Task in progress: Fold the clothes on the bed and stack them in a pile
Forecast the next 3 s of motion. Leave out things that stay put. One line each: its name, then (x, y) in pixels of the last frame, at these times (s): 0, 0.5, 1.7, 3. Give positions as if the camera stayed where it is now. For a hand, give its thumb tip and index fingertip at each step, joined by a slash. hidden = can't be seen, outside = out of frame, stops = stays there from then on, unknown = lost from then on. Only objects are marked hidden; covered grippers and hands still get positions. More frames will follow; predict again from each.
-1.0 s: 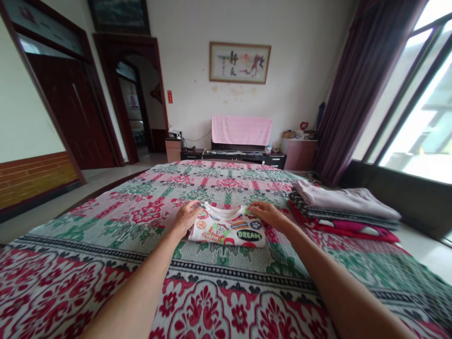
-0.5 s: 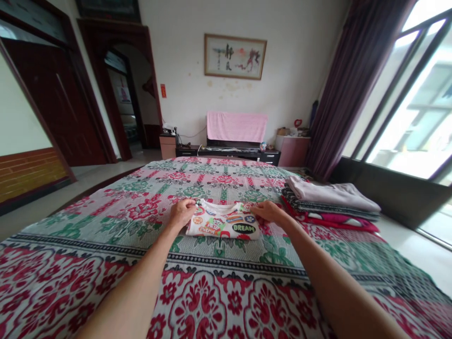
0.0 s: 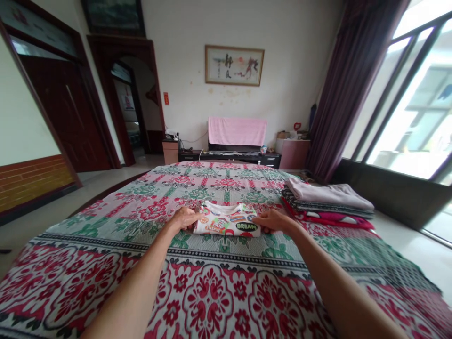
white shirt with colorful prints: (227, 220) (227, 221) (226, 221) (308, 184)
left hand: (205, 215)/(196, 224) (206, 220)/(196, 226) (202, 220)/(197, 225) (291, 182)/(289, 175)
right hand: (252, 221)/(259, 228) (255, 224)/(262, 231) (252, 219)/(256, 226) (334, 184)/(328, 177)

